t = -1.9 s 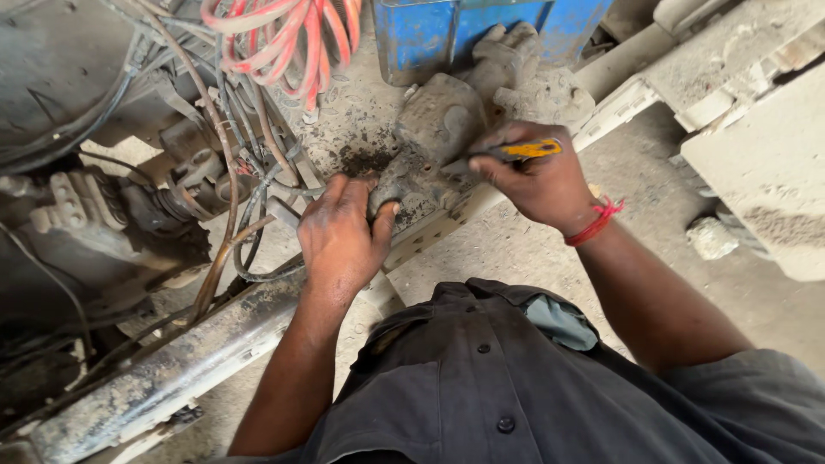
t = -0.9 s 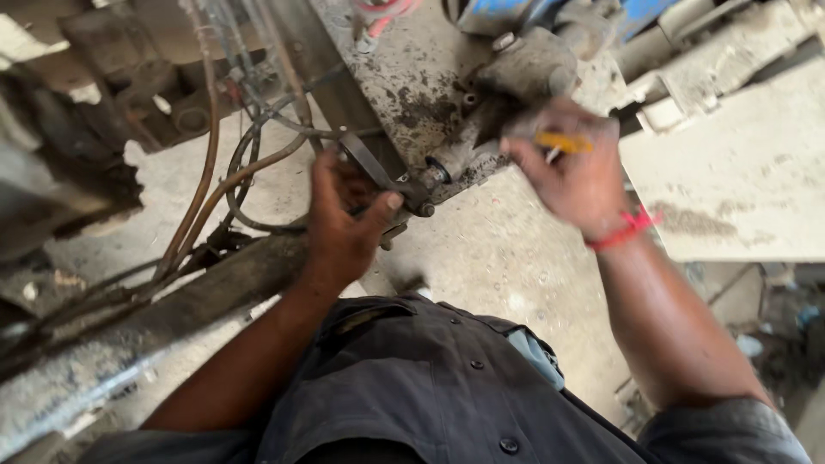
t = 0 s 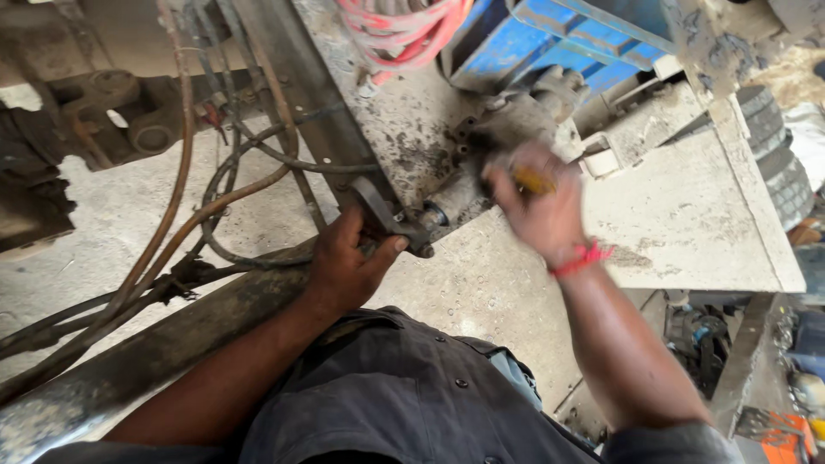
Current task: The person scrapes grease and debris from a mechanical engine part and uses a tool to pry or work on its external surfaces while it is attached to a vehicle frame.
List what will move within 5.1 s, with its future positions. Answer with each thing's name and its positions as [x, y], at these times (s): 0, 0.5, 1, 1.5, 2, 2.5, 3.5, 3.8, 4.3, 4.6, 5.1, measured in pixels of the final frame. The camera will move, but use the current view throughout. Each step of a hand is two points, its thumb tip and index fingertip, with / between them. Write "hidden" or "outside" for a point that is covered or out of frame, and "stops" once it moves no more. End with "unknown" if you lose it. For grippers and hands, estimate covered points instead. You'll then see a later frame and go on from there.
yellow and black utility knife: [523, 177] [606, 161] [600, 137] [591, 190] [572, 210] [556, 206] [489, 244] [494, 239] [483, 227] [494, 247] [484, 319]
greasy metal steering gearbox with lever arm: [496, 144] [498, 149] [498, 154] [505, 151] [502, 154] [498, 150] [505, 136] [500, 135] [497, 129] [497, 106] [497, 106]
left hand: [402, 242]/[383, 223] [396, 243]/[380, 222] [391, 234]/[377, 222] [394, 230]/[380, 216] [392, 232]/[379, 219] [395, 231]/[380, 219] [394, 225]/[384, 218] [393, 223]/[380, 220] [389, 214]/[382, 210] [365, 201]/[343, 189] [435, 287]/[419, 291]
right hand: [489, 172]/[501, 178] [562, 148]/[573, 145] [568, 125]/[574, 127] [550, 169]/[567, 179] [537, 190]/[557, 192] [521, 187]/[532, 191] [479, 211]/[491, 221] [483, 213]/[498, 223] [470, 197]/[485, 201] [475, 232]/[484, 230] [528, 368]/[512, 316]

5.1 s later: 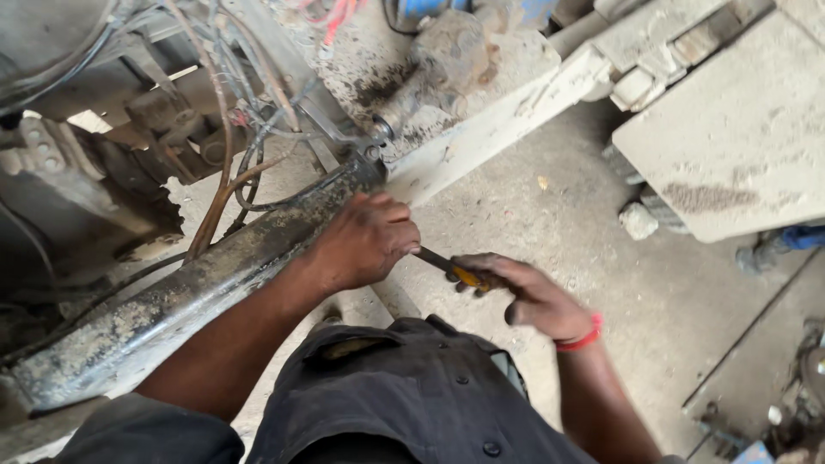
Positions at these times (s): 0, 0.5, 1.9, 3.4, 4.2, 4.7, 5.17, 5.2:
yellow and black utility knife: [454, 269] [501, 148] hidden hidden [477, 98] [464, 173] [483, 165] [485, 164]
greasy metal steering gearbox with lever arm: [449, 62] [449, 62] [460, 75] [455, 88] [465, 64] [483, 60] [514, 10] [514, 10]
left hand: [419, 245]/[406, 249] [365, 76]/[334, 39] [399, 101]/[388, 99] [404, 107]/[391, 102] [401, 100]/[387, 96] [400, 99]/[390, 95] [422, 99]/[421, 43] [440, 108]/[453, 47]
right hand: [479, 309]/[462, 258] [504, 161]/[496, 123] [493, 129]/[496, 73] [484, 86]/[480, 75] [479, 110]/[479, 74] [462, 186]/[463, 150] [518, 364]/[519, 358] [516, 370]/[515, 374]

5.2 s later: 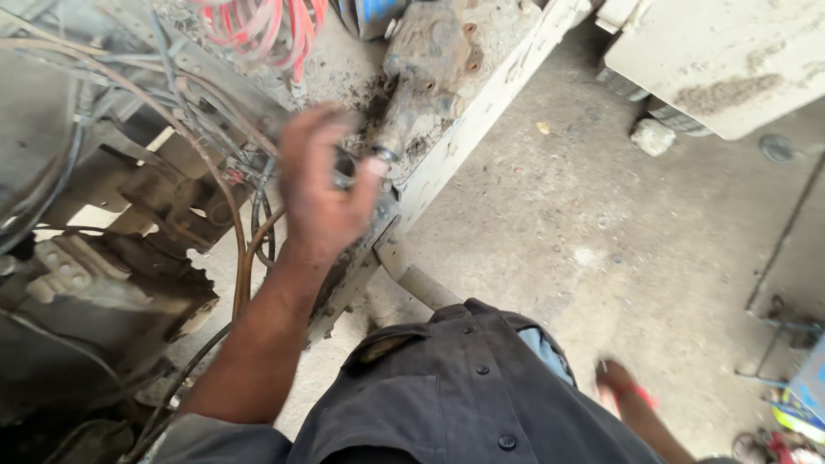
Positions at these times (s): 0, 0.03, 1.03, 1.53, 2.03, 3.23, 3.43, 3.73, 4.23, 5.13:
yellow and black utility knife: [467, 186] [469, 185] [505, 156] [455, 147] [469, 127] [504, 101] [516, 107] [525, 95] [546, 67] [505, 102]
greasy metal steering gearbox with lever arm: [423, 58] [423, 58] [457, 76] [457, 76] [464, 72] [457, 71] [459, 72] [461, 84] [478, 104] [462, 138]
left hand: [371, 160]/[347, 121] [388, 164]/[372, 117] [415, 172]/[393, 142] [414, 168]/[392, 143] [413, 168]/[387, 143] [408, 169]/[383, 142] [414, 173]/[390, 145] [420, 187]/[397, 161] [428, 193]/[402, 161] [421, 184]/[393, 156]
right hand: [582, 361]/[584, 354] [581, 367]/[583, 370] [511, 161]/[507, 163] [462, 145]/[462, 140] [473, 130]/[471, 135] [503, 108]/[508, 110] [527, 111]/[523, 106] [547, 101]/[529, 80] [527, 77]/[536, 68] [505, 70]/[488, 103]

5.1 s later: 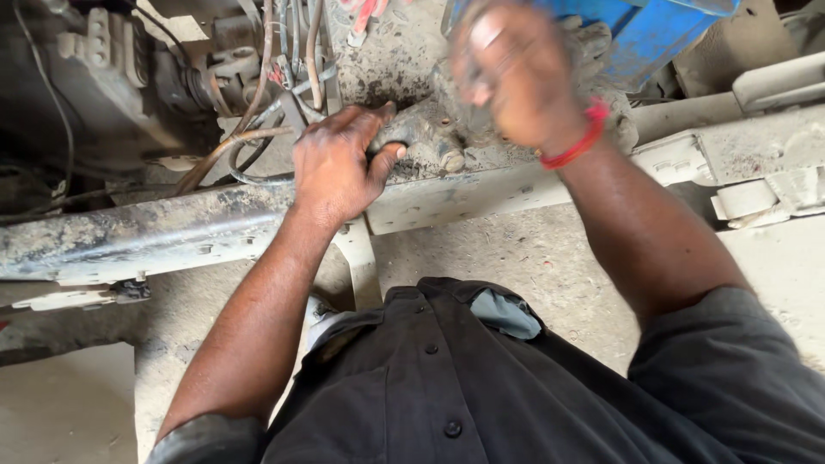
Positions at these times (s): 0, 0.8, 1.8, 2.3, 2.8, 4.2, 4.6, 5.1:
yellow and black utility knife: [487, 80] [519, 73] [543, 101] [561, 80] [558, 79] [570, 99] [582, 99] [574, 93]
greasy metal steering gearbox with lever arm: [451, 119] [458, 112] [459, 104] [461, 102] [462, 101] [471, 94] stops
right hand: [488, 32]/[477, 81] [539, 15]/[495, 50] [586, 59]/[537, 77] [609, 30]/[579, 59] [604, 22]/[563, 40] [645, 48]/[620, 62] [661, 53]/[628, 68] [636, 55]/[597, 74]

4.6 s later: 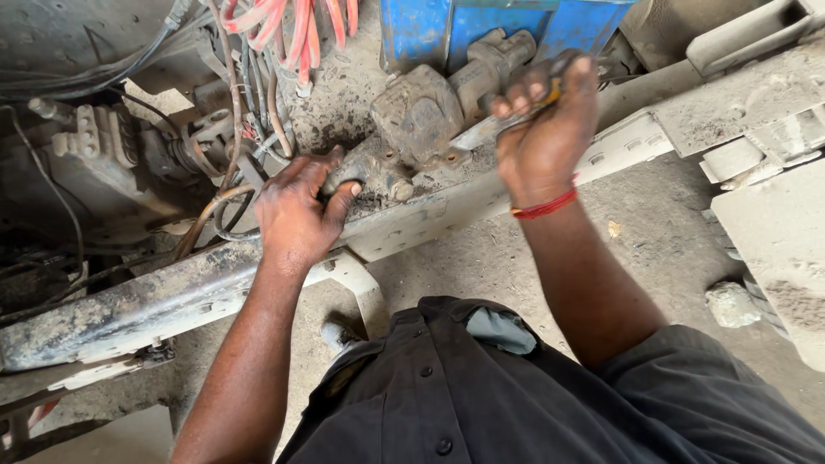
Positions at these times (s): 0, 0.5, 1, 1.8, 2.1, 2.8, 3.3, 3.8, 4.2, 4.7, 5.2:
yellow and black utility knife: [518, 111] [508, 108] [459, 84] [479, 23] [468, 40] [465, 43] [464, 37] [501, 41] [520, 38] [512, 31] [471, 4]
right hand: [580, 59]/[554, 77] [556, 65]/[526, 86] [498, 19]/[467, 47] outside outside outside outside outside outside outside outside

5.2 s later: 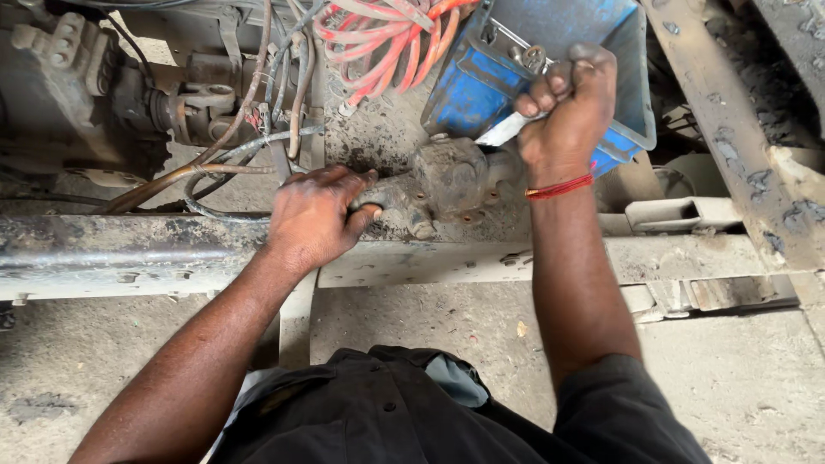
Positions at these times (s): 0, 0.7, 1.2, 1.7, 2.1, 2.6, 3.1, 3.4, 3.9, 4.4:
yellow and black utility knife: [528, 111] [495, 120] [433, 102] [440, 107] [466, 98] [480, 107] [488, 109] [482, 120] [459, 124] [481, 108]
right hand: [572, 69]/[567, 65] [538, 62]/[524, 55] [430, 38]/[421, 72] [439, 45]/[439, 74] [477, 9]/[457, 39] [508, 13]/[484, 47] [532, 28]/[501, 51] [539, 25]/[514, 66] [492, 34]/[470, 60] [511, 37]/[499, 64]

